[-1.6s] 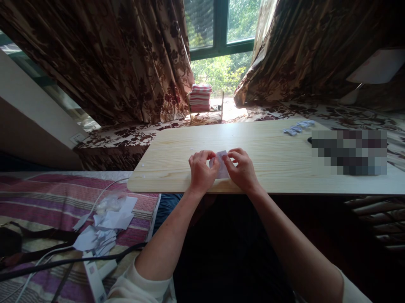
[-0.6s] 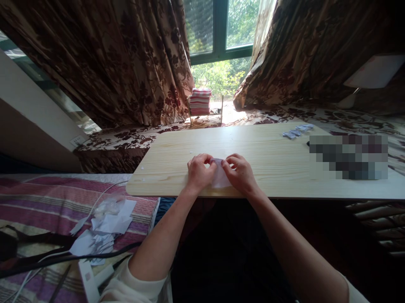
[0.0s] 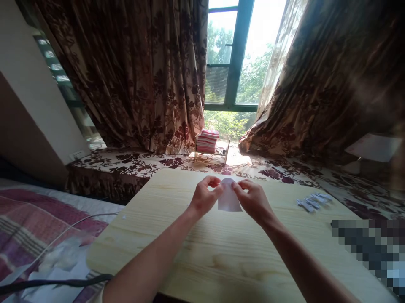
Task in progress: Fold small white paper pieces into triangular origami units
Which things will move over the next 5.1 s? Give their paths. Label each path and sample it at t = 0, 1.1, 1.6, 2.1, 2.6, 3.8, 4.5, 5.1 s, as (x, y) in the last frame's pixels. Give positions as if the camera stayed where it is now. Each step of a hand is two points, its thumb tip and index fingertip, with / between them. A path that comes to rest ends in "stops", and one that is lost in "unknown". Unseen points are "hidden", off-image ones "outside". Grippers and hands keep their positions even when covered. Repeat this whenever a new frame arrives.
small white paper piece: (229, 196) (235, 197) (234, 197) (234, 197) (236, 195) (239, 194) (238, 195) (237, 198)
left hand: (222, 184)/(221, 184) (229, 190)/(228, 186) (228, 187)/(228, 187) (230, 186)/(228, 187) (230, 187)/(234, 189) (235, 189)/(242, 188) (235, 191)/(242, 194) (234, 186)/(237, 201)
right hand: (233, 183)/(232, 192) (238, 183)/(237, 191) (236, 183)/(236, 192) (236, 183)/(235, 191) (243, 195)/(238, 190) (246, 198)/(242, 195) (244, 193)/(242, 191) (244, 195)/(238, 192)

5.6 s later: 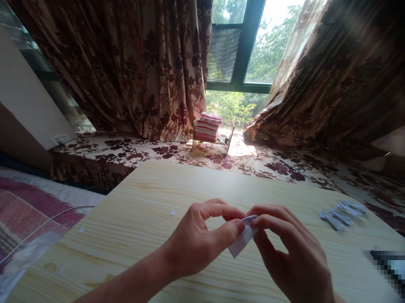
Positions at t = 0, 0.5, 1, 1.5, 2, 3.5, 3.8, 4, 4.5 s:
small white paper piece: (244, 236) (247, 226) (249, 237) (251, 232) (251, 223) (244, 234) (245, 234) (244, 234) (239, 235)
left hand: (245, 222)/(253, 224) (244, 224)/(255, 226) (236, 221)/(240, 219) (232, 217)/(238, 223) (232, 215)/(237, 223) (231, 216)/(234, 212) (235, 220)/(243, 221) (234, 216)/(242, 222) (239, 214)/(238, 226)
right hand: (254, 226)/(248, 227) (255, 223)/(252, 226) (256, 219)/(251, 218) (253, 218)/(251, 210) (240, 220)/(238, 212) (247, 209)/(243, 213) (247, 209)/(242, 213) (246, 208)/(243, 214) (241, 212)/(240, 214)

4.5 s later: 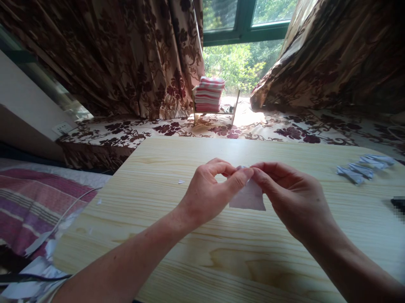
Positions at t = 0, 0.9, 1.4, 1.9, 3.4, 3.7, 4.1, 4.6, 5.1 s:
small white paper piece: (247, 191) (247, 188) (248, 188) (252, 188) (243, 189) (242, 194) (243, 197) (254, 192) (256, 190)
left hand: (247, 171)/(246, 183) (239, 172)/(238, 171) (232, 172)/(239, 172) (240, 171)/(241, 173) (238, 176)/(248, 183) (242, 175)/(253, 179) (243, 174)/(251, 176) (244, 172)/(255, 172) (245, 173)/(258, 177)
right hand: (250, 169)/(248, 172) (252, 164)/(248, 171) (253, 164)/(249, 171) (252, 166)/(248, 169) (245, 173)/(243, 180) (246, 179)/(240, 176) (249, 182)/(241, 180) (253, 178)/(245, 188) (255, 172)/(250, 185)

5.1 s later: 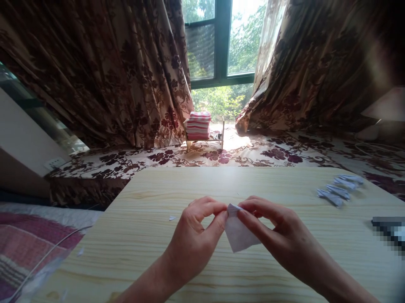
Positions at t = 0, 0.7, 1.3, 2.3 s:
small white paper piece: (239, 230) (233, 238) (237, 230) (237, 234)
left hand: (228, 212)/(240, 215) (229, 213)/(232, 223) (225, 216)/(231, 225) (230, 209)/(235, 215)
right hand: (237, 212)/(235, 223) (233, 219)/(235, 237) (236, 211)/(234, 224) (236, 214)/(237, 227)

